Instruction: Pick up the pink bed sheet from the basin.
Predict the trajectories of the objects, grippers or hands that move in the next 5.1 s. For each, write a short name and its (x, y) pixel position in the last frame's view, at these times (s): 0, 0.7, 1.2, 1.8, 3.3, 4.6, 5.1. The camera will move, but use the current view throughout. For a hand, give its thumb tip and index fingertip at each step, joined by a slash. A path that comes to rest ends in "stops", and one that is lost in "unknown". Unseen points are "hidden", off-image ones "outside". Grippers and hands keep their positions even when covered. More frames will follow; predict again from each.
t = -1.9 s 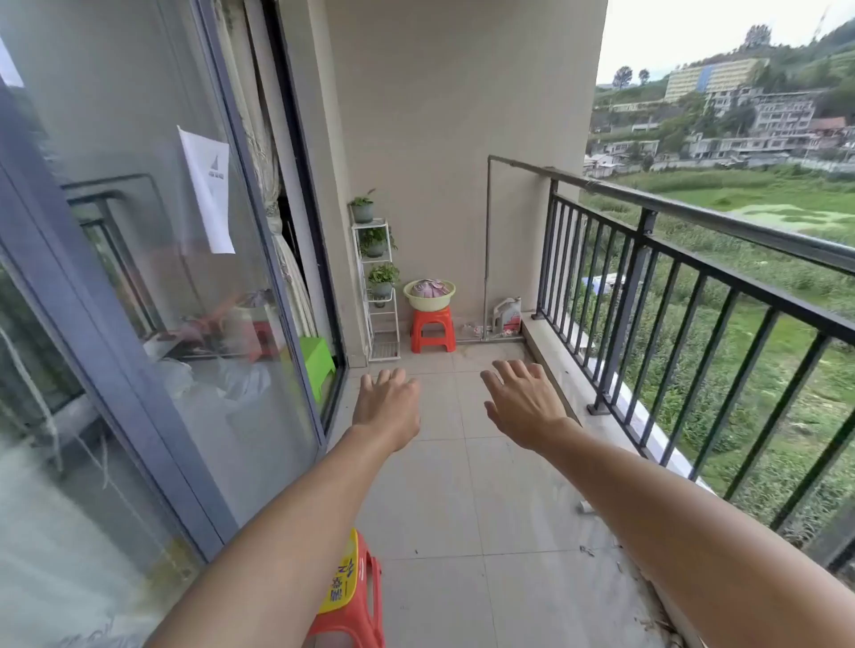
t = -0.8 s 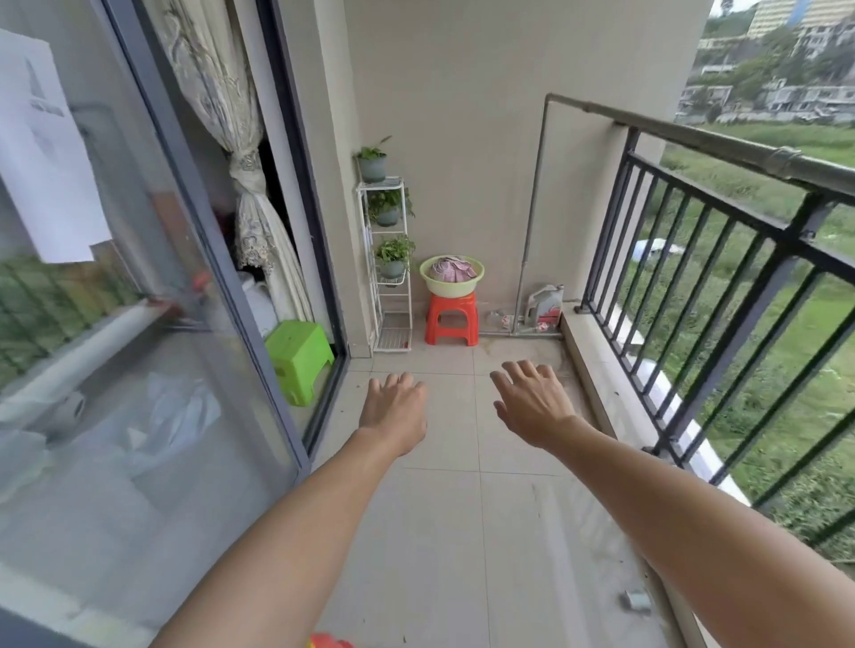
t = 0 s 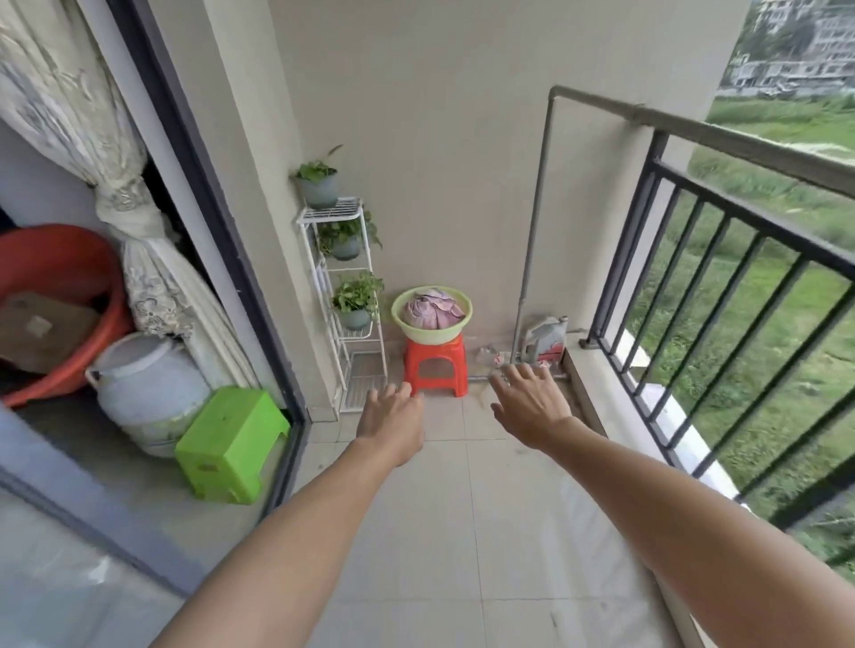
pink patterned bed sheet: (433, 310) (433, 310) (433, 310) (433, 310) (442, 254) (431, 179) (439, 158)
left hand: (413, 418)/(414, 403) (395, 291)/(396, 287) (411, 262)/(413, 259) (411, 270)/(409, 271) (435, 264)/(428, 265) (417, 213)/(416, 205) (416, 152)/(416, 142)
right hand: (497, 411)/(499, 385) (449, 285)/(452, 275) (454, 262)/(457, 257) (439, 268)/(442, 267) (448, 234)/(441, 228) (443, 137)/(436, 128) (489, 110)/(494, 95)

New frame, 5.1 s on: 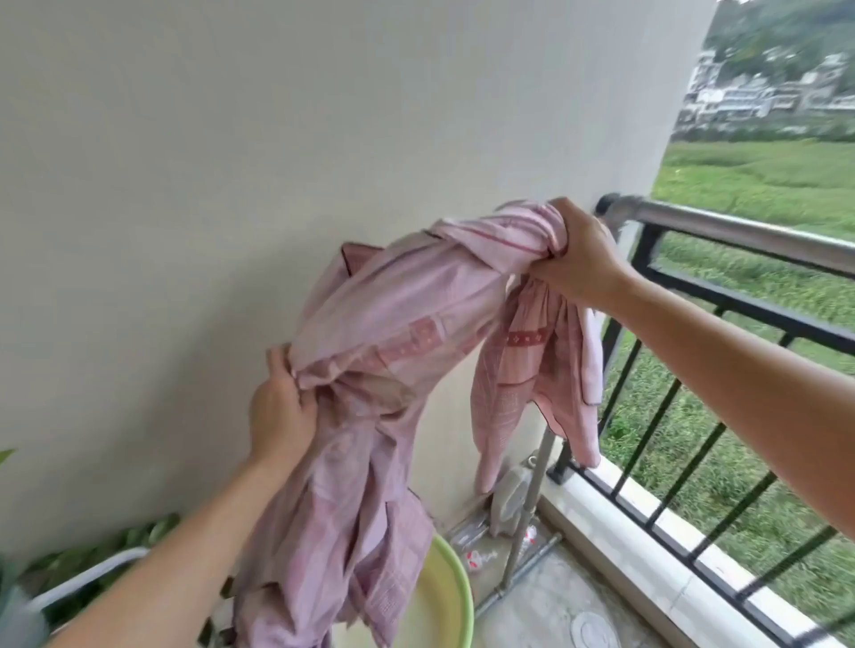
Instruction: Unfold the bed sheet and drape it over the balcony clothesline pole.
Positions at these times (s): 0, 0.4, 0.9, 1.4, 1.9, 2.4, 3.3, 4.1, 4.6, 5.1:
pink patterned bed sheet: (394, 394) (513, 251) (574, 347) (644, 400) (766, 432) (848, 441) outside (781, 434) (852, 444) (820, 449)
left hand: (302, 381)/(293, 353) (451, 195)/(457, 125) (569, 273)/(560, 263) (660, 307)/(667, 295) (679, 233)/(685, 228) (795, 165)/(777, 170) (838, 216)/(787, 201) (747, 175)/(739, 167) (722, 242)/(687, 204) (663, 186)/(649, 182)
right hand: (532, 265)/(532, 222) outside (787, 219)/(780, 219) (685, 303)/(684, 329) outside outside outside outside outside outside

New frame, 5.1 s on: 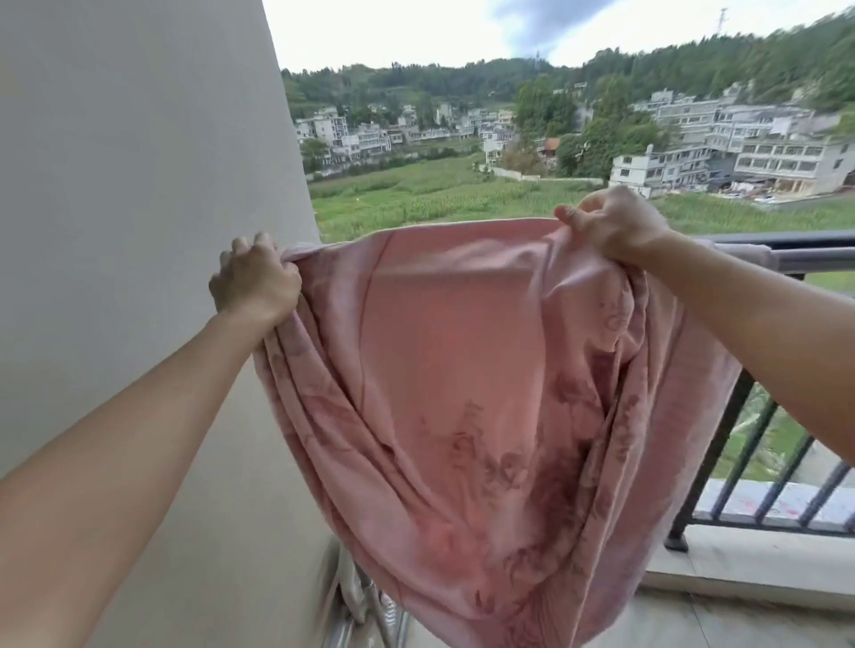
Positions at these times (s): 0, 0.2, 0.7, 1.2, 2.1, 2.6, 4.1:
pink patterned bed sheet: (488, 421) (485, 432) (518, 422) (652, 439) (724, 430) (700, 439) (657, 459)
left hand: (278, 267)/(269, 263) (404, 277)/(397, 253) (578, 276)/(575, 238) (752, 263)/(712, 231) (785, 271)/(763, 256) (409, 291)/(369, 294) (284, 342)/(289, 335)
right hand: (550, 210)/(568, 235) (606, 225)/(626, 236) (780, 245)/(776, 267) outside outside (605, 244)/(601, 227) (615, 246)/(617, 257)

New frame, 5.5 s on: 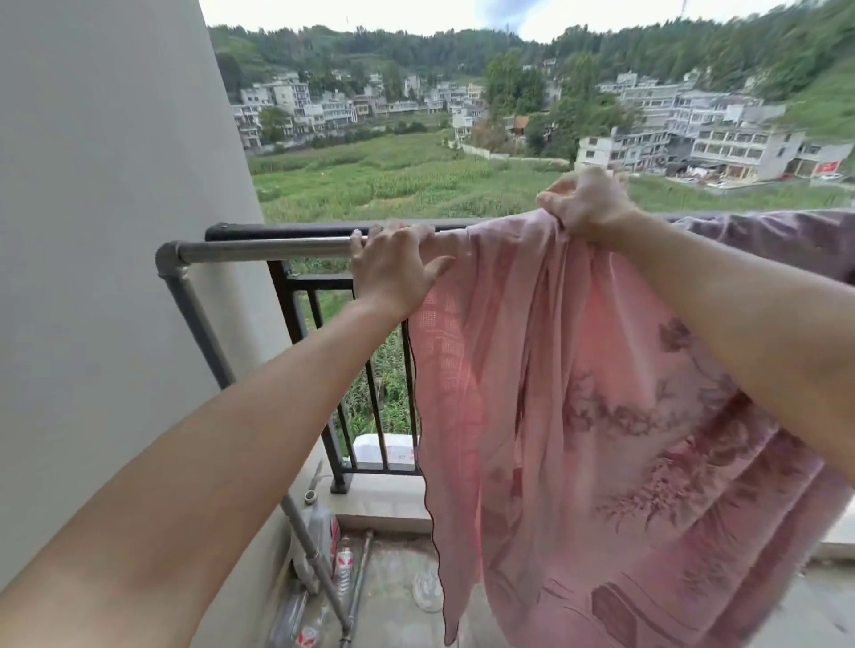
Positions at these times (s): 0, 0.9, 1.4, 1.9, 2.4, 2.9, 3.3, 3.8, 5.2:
pink patterned bed sheet: (615, 421) (526, 407) (516, 414) (492, 409) (445, 415) (498, 420) (479, 388) (485, 403) (695, 378)
left hand: (451, 253)/(428, 228) (257, 215)/(255, 235) (253, 239)/(252, 270) (198, 207)/(192, 222) (144, 244)/(138, 255) (303, 221)/(285, 238) (201, 200)/(192, 215) (463, 219)/(458, 219) (806, 204)/(752, 238)
right hand: (540, 196)/(546, 203) (550, 199)/(567, 202) (470, 212)/(467, 209) (373, 235)/(393, 220) (348, 224)/(376, 243) (523, 241)/(535, 223) (503, 138)/(503, 146) (629, 175)/(634, 168) outside

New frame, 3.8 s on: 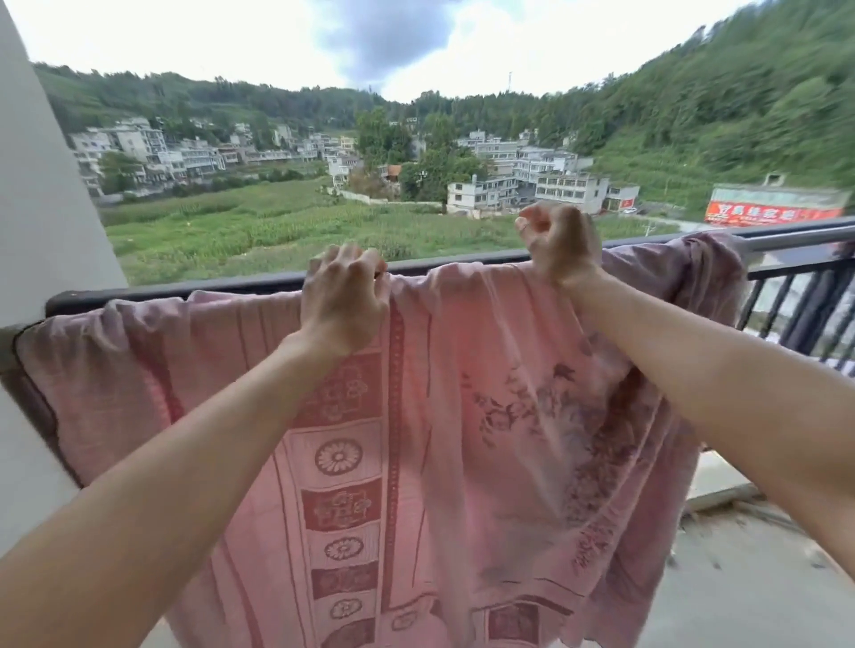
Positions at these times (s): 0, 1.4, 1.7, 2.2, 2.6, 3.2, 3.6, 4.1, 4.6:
pink patterned bed sheet: (427, 448) (596, 387) (593, 377) (625, 366) (661, 362) (703, 361) (694, 364) (749, 322) (825, 315)
left hand: (383, 270)/(377, 270) (641, 239)/(611, 267) (693, 230)/(672, 251) (705, 229)/(672, 252) (683, 225)/(659, 264) (705, 217)/(659, 234) (679, 229)/(663, 258) (830, 255)/(807, 241) (851, 251)/(847, 244)
right hand: (519, 223)/(521, 216) (683, 217)/(680, 211) (735, 256)/(746, 259) (827, 170)/(816, 176) (838, 191)/(839, 196) (795, 208)/(786, 213) (786, 216)/(780, 220) (847, 215)/(839, 221) (850, 215)/(834, 218)

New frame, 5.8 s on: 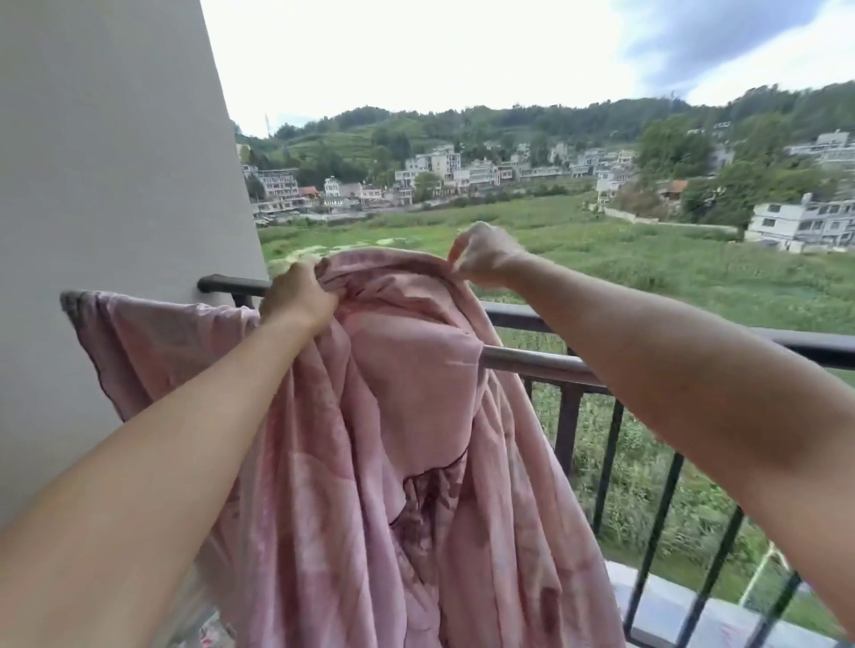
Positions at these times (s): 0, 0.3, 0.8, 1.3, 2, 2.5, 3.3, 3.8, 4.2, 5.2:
pink patterned bed sheet: (361, 441) (321, 454) (353, 449) (322, 449) (309, 451) (292, 466) (381, 543) (421, 551) (434, 581) (463, 612)
left hand: (341, 291)/(327, 279) (461, 364)/(420, 362) (346, 266)/(345, 280) (283, 208)/(285, 223) (308, 303)/(298, 327) (324, 278)/(339, 301) (445, 388)/(445, 395) (411, 383)/(409, 387) (518, 443)/(512, 411) (547, 467)/(549, 448)
right hand: (458, 274)/(448, 271) (497, 357)/(471, 342) (452, 273)/(445, 272) (452, 154)/(451, 155) (399, 280)/(418, 275) (414, 293)/(410, 300) (611, 416)/(577, 386) (798, 332)/(771, 323) (689, 450)/(686, 436) (830, 495)/(822, 496)

